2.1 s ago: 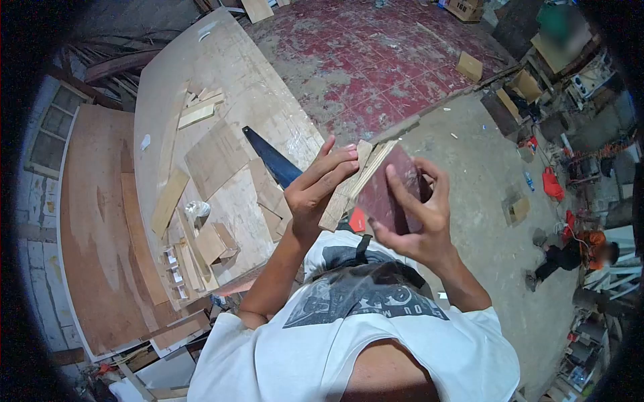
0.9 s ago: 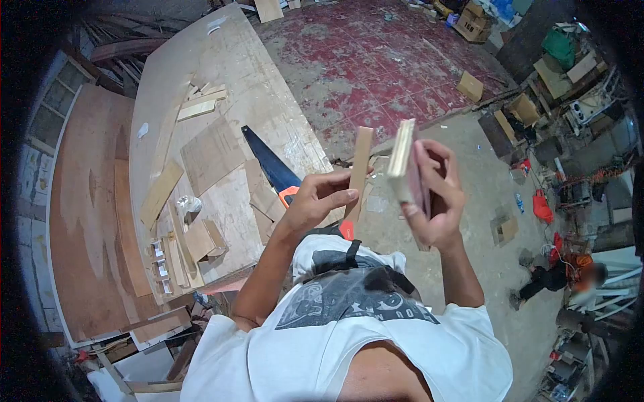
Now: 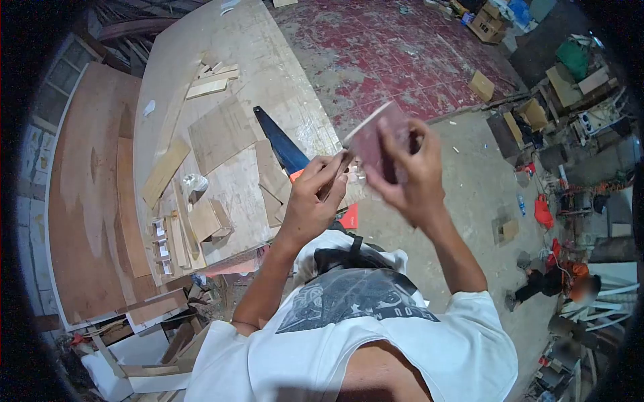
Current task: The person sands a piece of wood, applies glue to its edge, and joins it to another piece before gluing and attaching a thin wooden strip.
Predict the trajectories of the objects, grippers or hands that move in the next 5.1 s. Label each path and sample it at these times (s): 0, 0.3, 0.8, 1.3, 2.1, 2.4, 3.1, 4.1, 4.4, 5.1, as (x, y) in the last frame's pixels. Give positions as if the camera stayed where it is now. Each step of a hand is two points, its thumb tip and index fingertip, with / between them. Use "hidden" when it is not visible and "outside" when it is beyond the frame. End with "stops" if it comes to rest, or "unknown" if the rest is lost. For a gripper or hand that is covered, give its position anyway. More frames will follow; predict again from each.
narrow wooden strip: (336, 174) (341, 176) (258, 228) (227, 229) (208, 219) (210, 217) (212, 214) stops
maroon sanding block: (380, 147) (383, 150) (353, 188) (342, 182) stops
left hand: (345, 180)/(343, 152) (347, 184)/(349, 166) (257, 229)/(268, 228) (226, 234)/(233, 230) (204, 213)/(201, 210) (207, 210)/(203, 203) (210, 207)/(208, 198) stops
right hand: (374, 171)/(385, 123) (375, 171)/(387, 125) (341, 185)/(350, 171) (294, 188)/(293, 181) (208, 226)/(211, 219) (213, 232)/(212, 219) (218, 230)/(219, 225) (222, 232)/(223, 228) (218, 231)/(220, 226) (224, 232)/(222, 227)

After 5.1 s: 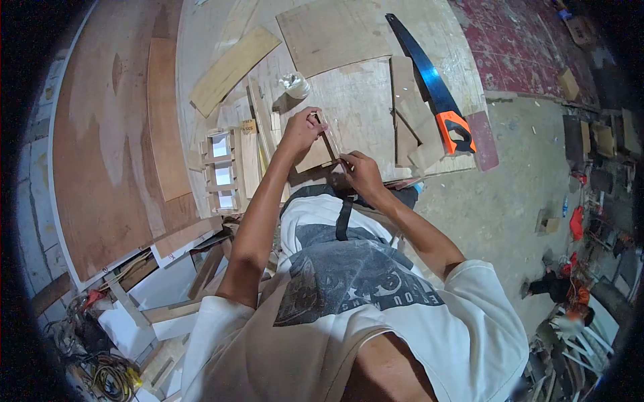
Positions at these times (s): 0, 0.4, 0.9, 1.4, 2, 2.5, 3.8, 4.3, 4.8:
left hand: (326, 127)/(321, 113) (326, 127)/(320, 114) (327, 127)/(321, 114) (324, 125)/(319, 111) (325, 127)/(322, 113) (325, 127)/(321, 112) (328, 126)/(318, 111) (323, 124)/(310, 113) (327, 141)/(322, 141)
right hand: (344, 165)/(342, 157) (344, 164)/(341, 157) (343, 165)/(340, 158) (338, 164)/(340, 160) (339, 160)/(341, 158) (339, 159)/(341, 158) (380, 194)/(377, 190) (399, 194)/(397, 189) (395, 153)/(391, 149)

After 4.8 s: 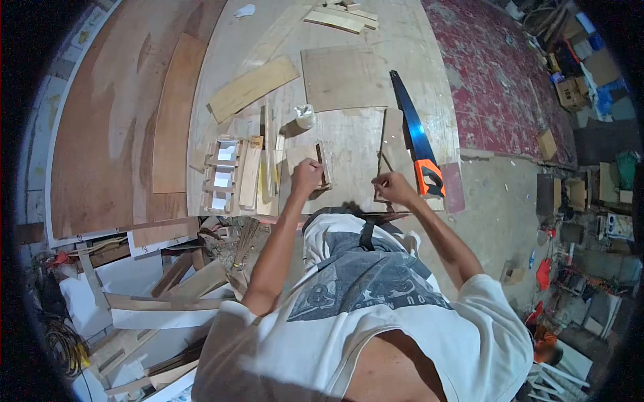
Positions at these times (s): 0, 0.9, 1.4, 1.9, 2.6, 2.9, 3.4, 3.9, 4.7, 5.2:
narrow wooden strip: (323, 164) (298, 164) (267, 166) (269, 176) (298, 168) (319, 158) (323, 171) (319, 171) (380, 170) (487, 188)
small glue cup: (304, 118) (303, 118) (304, 117) (305, 118) (362, 176) (362, 185) stops
glue-coated spreader stick: (300, 111) hidden hidden hidden (360, 172) (362, 183) (366, 183) (363, 183) (417, 196) (509, 219)
left hand: (323, 167)/(319, 166) (297, 165)/(296, 166) (266, 167)/(266, 169) (268, 178)/(269, 179) (294, 166)/(294, 169) (317, 157)/(316, 159) (321, 171)/(320, 171) (317, 169)/(317, 170) (379, 168)/(378, 166) (488, 186)/(486, 181)
right hand: (377, 185)/(374, 182) (299, 107)/(313, 112) (299, 113)/(311, 110) (303, 123)/(304, 107) (363, 185)/(367, 164) (364, 195)/(374, 176) (374, 179)/(378, 194) (363, 181)/(372, 188) (430, 208)/(428, 217) (507, 233)/(501, 230)

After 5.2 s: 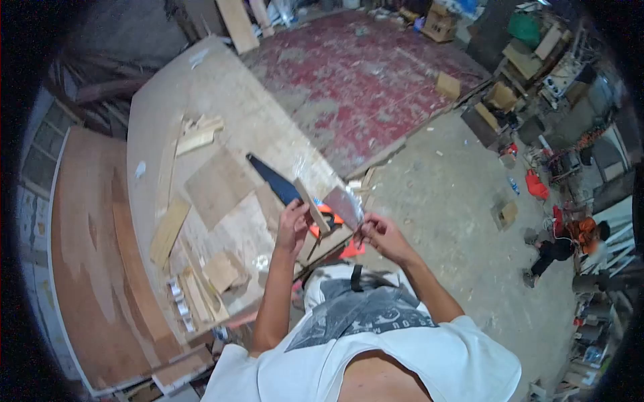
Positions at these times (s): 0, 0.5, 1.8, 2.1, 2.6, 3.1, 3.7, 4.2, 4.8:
narrow wooden strip: (311, 206) (350, 194) (300, 193) (311, 193) (328, 200) (328, 203) (323, 205) (318, 210) (316, 211)
glue-coated spreader stick: (356, 212) (379, 183) (335, 187) (352, 181) (360, 178) (361, 170) (365, 175) (358, 188) (355, 189)
left hand: (305, 205)/(309, 200) (340, 187)/(346, 182) (286, 187)/(301, 183) (296, 183)/(313, 179) (315, 185)/(333, 186) (317, 187)/(334, 187) (312, 189)/(329, 190) (308, 195)/(325, 194) (303, 194)/(323, 197)
right hand: (362, 226)/(358, 228) (389, 209)/(372, 211) (348, 206)/(341, 200) (371, 202)/(368, 190) (385, 198)/(384, 180) (391, 188)/(390, 173) (395, 194)/(391, 180) (387, 204)/(385, 190) (385, 204)/(380, 190)

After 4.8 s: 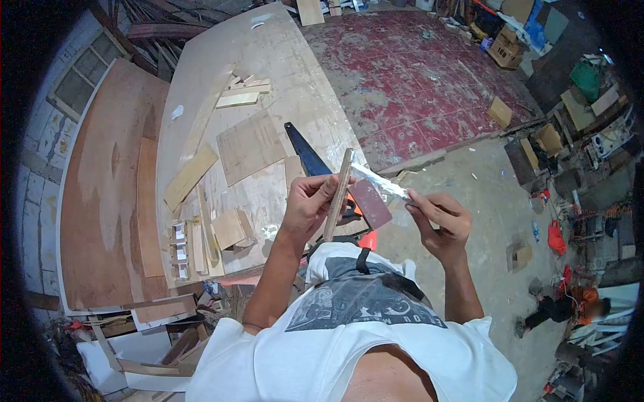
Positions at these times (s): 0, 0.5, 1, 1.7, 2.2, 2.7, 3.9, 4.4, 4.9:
narrow wooden strip: (339, 195) (337, 196) (337, 199) (337, 203) (338, 207) (337, 212) (335, 206) (331, 200) (327, 207)
glue-coated spreader stick: (385, 184) (382, 183) (379, 186) (377, 199) (380, 204) (381, 202) (372, 194) (363, 212) (367, 184)
left hand: (331, 175)/(350, 183) (330, 177)/(353, 186) (331, 180)/(352, 189) (330, 186)/(351, 193) (332, 189)/(353, 201) (329, 193)/(351, 200) (325, 187)/(341, 205) (319, 182)/(339, 188) (318, 185)/(339, 194)
right hand: (410, 209)/(410, 193) (411, 204)/(411, 193) (408, 207)/(407, 197) (405, 219)/(405, 210) (408, 226)/(407, 216) (403, 225)/(405, 212) (401, 207)/(392, 202) (391, 219)/(384, 212) (394, 206)/(390, 196)

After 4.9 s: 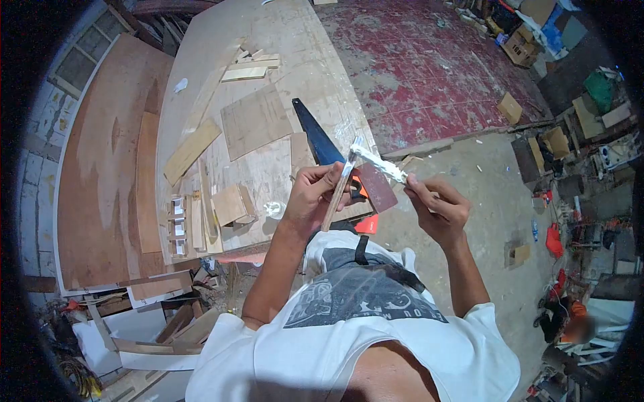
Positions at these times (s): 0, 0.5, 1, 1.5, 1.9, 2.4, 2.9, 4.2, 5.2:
glue-coated spreader stick: (384, 166) (370, 193) (388, 165) (387, 169) (376, 194) (367, 189) (371, 186) (367, 201) (373, 199)
right hand: (410, 190)/(408, 181) (404, 207)/(401, 201) (414, 189)/(414, 179) (411, 194)/(412, 183) (406, 208)/(401, 197) (404, 197)/(395, 192) (401, 207)/(400, 193) (401, 216)/(396, 205) (404, 215)/(402, 202)

